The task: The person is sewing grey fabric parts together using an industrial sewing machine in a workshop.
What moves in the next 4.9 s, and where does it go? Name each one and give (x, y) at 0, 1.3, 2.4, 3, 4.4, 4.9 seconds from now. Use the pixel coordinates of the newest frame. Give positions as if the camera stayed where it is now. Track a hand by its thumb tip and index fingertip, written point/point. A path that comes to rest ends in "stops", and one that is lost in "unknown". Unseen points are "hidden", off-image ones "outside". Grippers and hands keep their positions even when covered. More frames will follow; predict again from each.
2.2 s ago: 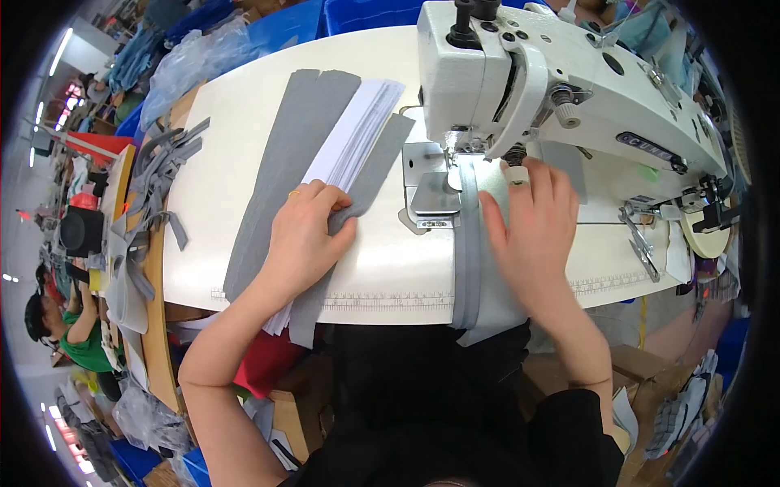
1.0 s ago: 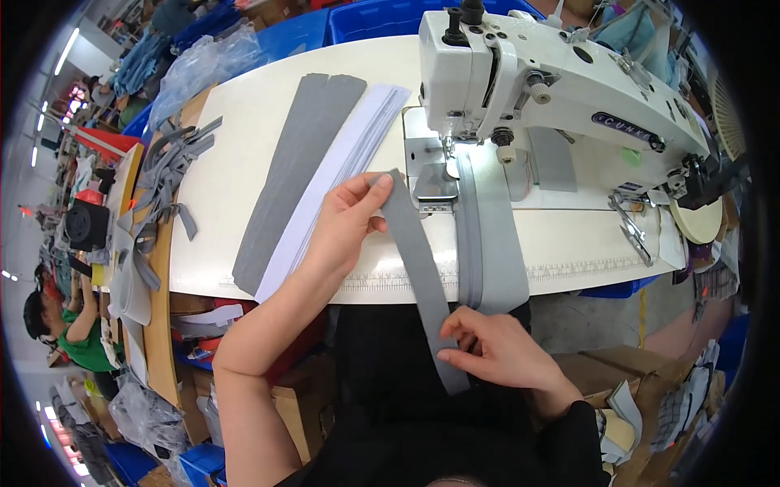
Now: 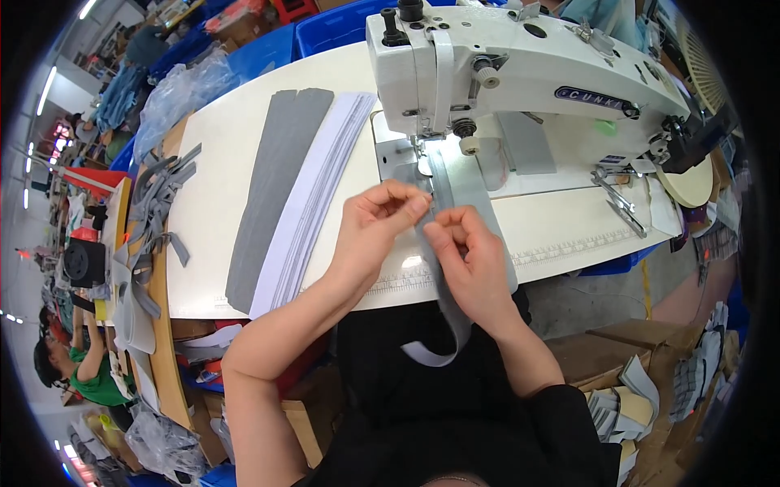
narrow grey fabric strip: (446, 292) (434, 248) (431, 245) (433, 243) (432, 246) (425, 244)
grey zipper with fabric panel: (463, 195) (463, 212) (464, 246) (476, 254) (476, 265) (462, 229)
left hand: (421, 199)/(424, 194) (411, 205)/(419, 183) (410, 205)/(414, 180) (411, 166)/(407, 166) (415, 201)/(413, 193) (406, 205)/(395, 207)
right hand: (432, 235)/(438, 229) (426, 202)/(443, 196) (452, 195)/(438, 178) (454, 210)/(433, 188) (453, 209)/(441, 193) (478, 264)/(474, 249)

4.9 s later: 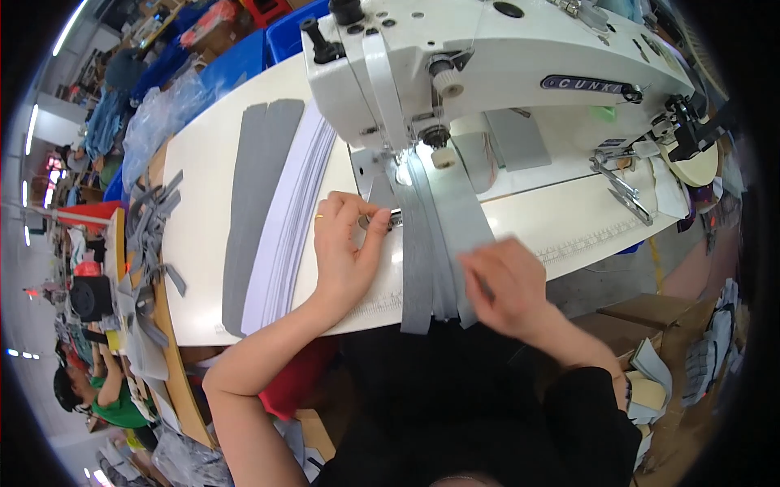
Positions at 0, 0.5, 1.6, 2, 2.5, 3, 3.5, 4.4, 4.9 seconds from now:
narrow grey fabric strip: (416, 256) (378, 274) (427, 285) (431, 323) (432, 319) (430, 319) (420, 284) (384, 243) (408, 250)
grey zipper with fabric panel: (453, 237) (461, 266) (459, 277) (461, 312) (465, 309) (465, 310) (460, 311) (449, 292) (451, 282)
left hand: (393, 216)/(381, 219) (365, 265)/(389, 262) (444, 343)/(452, 345) (464, 372)/(463, 369) (466, 371)/(465, 364) (459, 350)/(458, 351) (426, 301)/(433, 299) (378, 202)/(386, 193) (385, 205)/(395, 187)
right hand: (473, 273)/(468, 259) (455, 356)/(460, 353) (455, 375)/(462, 377) (459, 402)/(479, 390) (473, 407)/(466, 400) (475, 410)/(468, 406) (467, 416)/(464, 415) (461, 420)/(455, 414) (461, 412)/(455, 408)

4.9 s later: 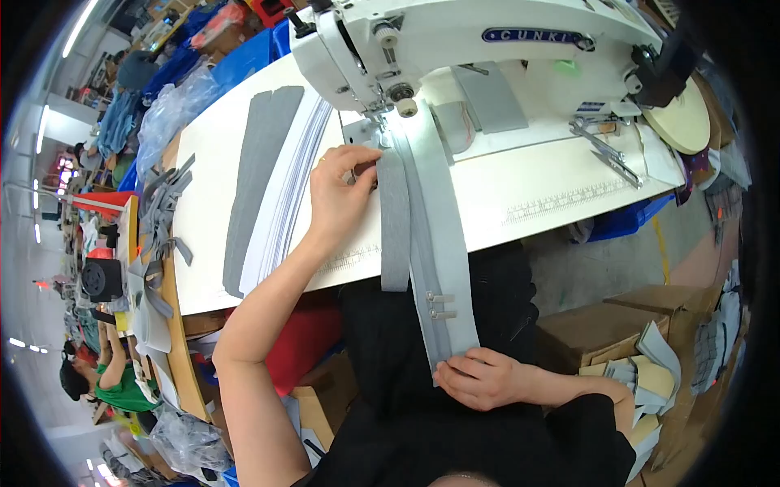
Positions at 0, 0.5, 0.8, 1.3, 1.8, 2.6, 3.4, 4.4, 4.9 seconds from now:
narrow grey fabric strip: (394, 213) (401, 210) (401, 213) (399, 220) (396, 223) (385, 199) (381, 195) (402, 191) (401, 183)
grey zipper with fabric panel: (436, 243) (442, 234) (443, 233) (438, 217) (432, 198) (427, 182) (430, 186) (433, 172) (430, 161)
right hand: (451, 380)/(445, 375) (449, 375)/(443, 371) (447, 372)/(441, 368) (443, 350)/(435, 343) (436, 316)/(426, 307) (425, 265)/(415, 250) (439, 259)/(435, 253) (440, 242)/(423, 227) (435, 226)/(419, 206)

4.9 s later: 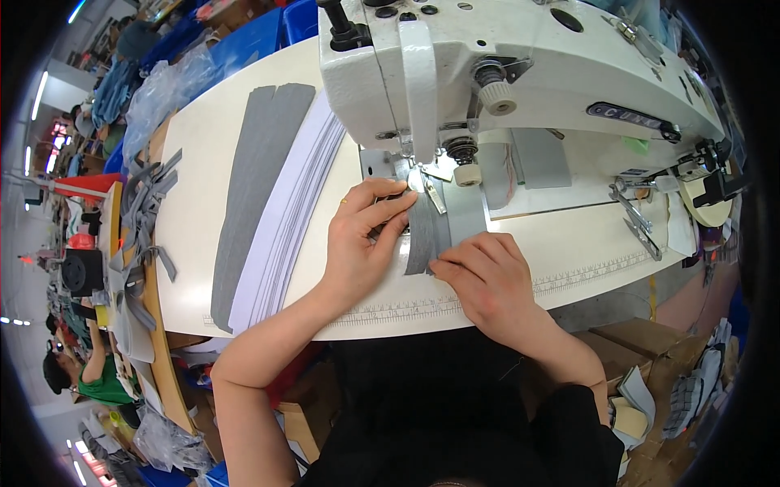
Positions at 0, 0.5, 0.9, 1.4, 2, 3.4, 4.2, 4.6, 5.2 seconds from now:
narrow grey fabric strip: (422, 229) (420, 224) (421, 218) (417, 211) (419, 195) hidden hidden hidden hidden
grey zipper with fabric panel: (461, 209) (461, 206) (459, 203) (455, 197) (452, 191) hidden hidden (372, 37) (372, 37)
wide grey fabric panel: hidden hidden hidden hidden hidden (540, 153) (464, 306) (478, 291) (482, 282)
grey zipper: (166, 263) (166, 263) (166, 263) (166, 263) (166, 263) (166, 263) (166, 263) (166, 263) (150, 257)
left hand: (400, 219)/(415, 195) (401, 221)/(416, 197) (399, 220)/(418, 198) (403, 220)/(417, 198) (406, 219)/(416, 198) (408, 215)/(413, 203) (485, 238)/(486, 218) (481, 268)/(488, 249) (177, 248)/(167, 252)
right hand: (455, 284)/(442, 263) (456, 277)/(442, 253) (452, 269)/(439, 243) (451, 259)/(440, 233) (459, 251)/(448, 237) (554, 172)/(558, 171) (454, 438)/(457, 426) (492, 234)/(500, 212) (494, 224)/(503, 226)

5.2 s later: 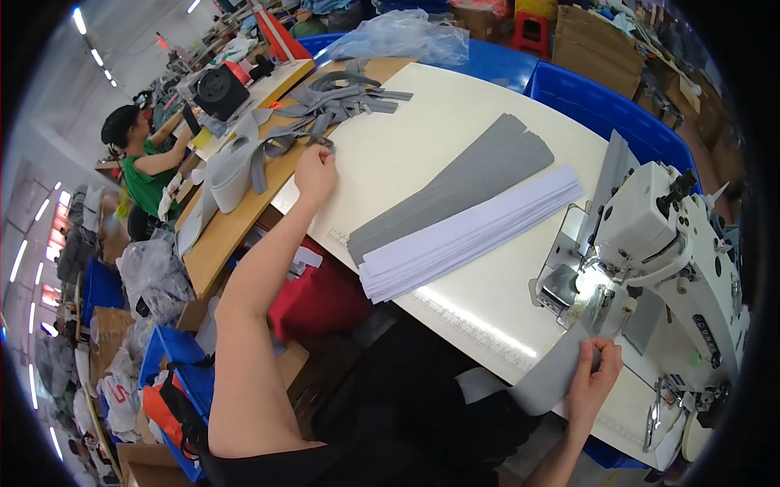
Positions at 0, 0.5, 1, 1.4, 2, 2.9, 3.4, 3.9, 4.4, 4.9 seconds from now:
wide grey fabric panel: (548, 377) (480, 358) (471, 389) (503, 423) (554, 419) (567, 403) (560, 384) (552, 374) (555, 367) (557, 370)
grey zipper: (319, 141) (483, 220) (504, 303) (516, 356) (534, 413) (555, 399) (555, 370) (545, 355) (548, 347) (550, 350)
left hand: (337, 156)/(325, 150) (493, 278)/(495, 275) (507, 272)/(509, 296) (524, 321)/(530, 330) (521, 397)/(523, 389) (559, 362)/(563, 356) (554, 332)/(562, 313) (549, 295)/(563, 277) (571, 242)/(591, 231) (562, 239)/(581, 221)
right hand: (588, 344)/(589, 351) (491, 343)/(500, 340) (460, 402)/(472, 399) (515, 434)/(520, 434) (571, 400)/(574, 394) (582, 374)/(587, 372) (580, 330)/(582, 337) (571, 298)/(580, 301) (582, 283)/(593, 284) (581, 279)/(592, 279)

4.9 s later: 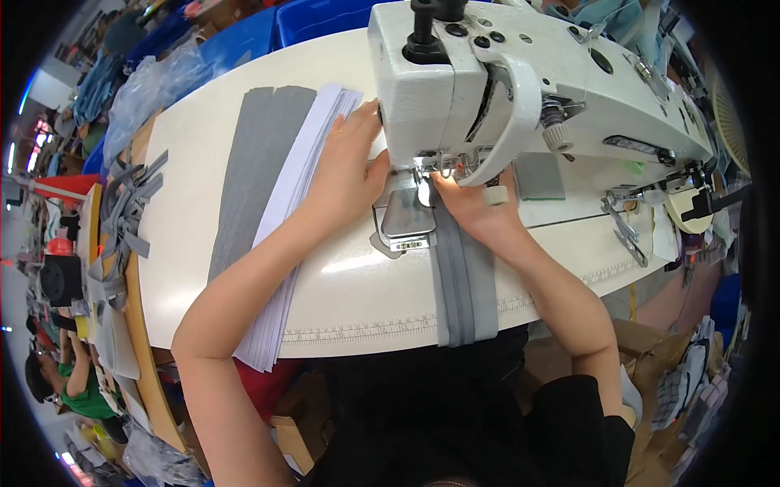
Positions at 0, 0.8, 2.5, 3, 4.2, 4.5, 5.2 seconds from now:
wide grey fabric panel: (481, 280) (479, 272) (468, 222) stops
grey zipper: (453, 278) (449, 264) (441, 212) stops
narrow grey fabric strip: hidden hidden (431, 301) (436, 316) (432, 272) (430, 280) (437, 284)
left hand: (379, 162)/(386, 128) (303, 176)/(280, 160) (415, 273)/(420, 272) (431, 282)/(433, 261) (405, 234)/(408, 215) (406, 236)/(413, 213) (403, 245)/(415, 219)
right hand: (434, 179)/(447, 167) (460, 203)/(488, 163) (434, 295)/(448, 269) (447, 294)/(438, 275) (421, 261)/(439, 260) (423, 248)/(446, 246) (434, 235)/(450, 229)

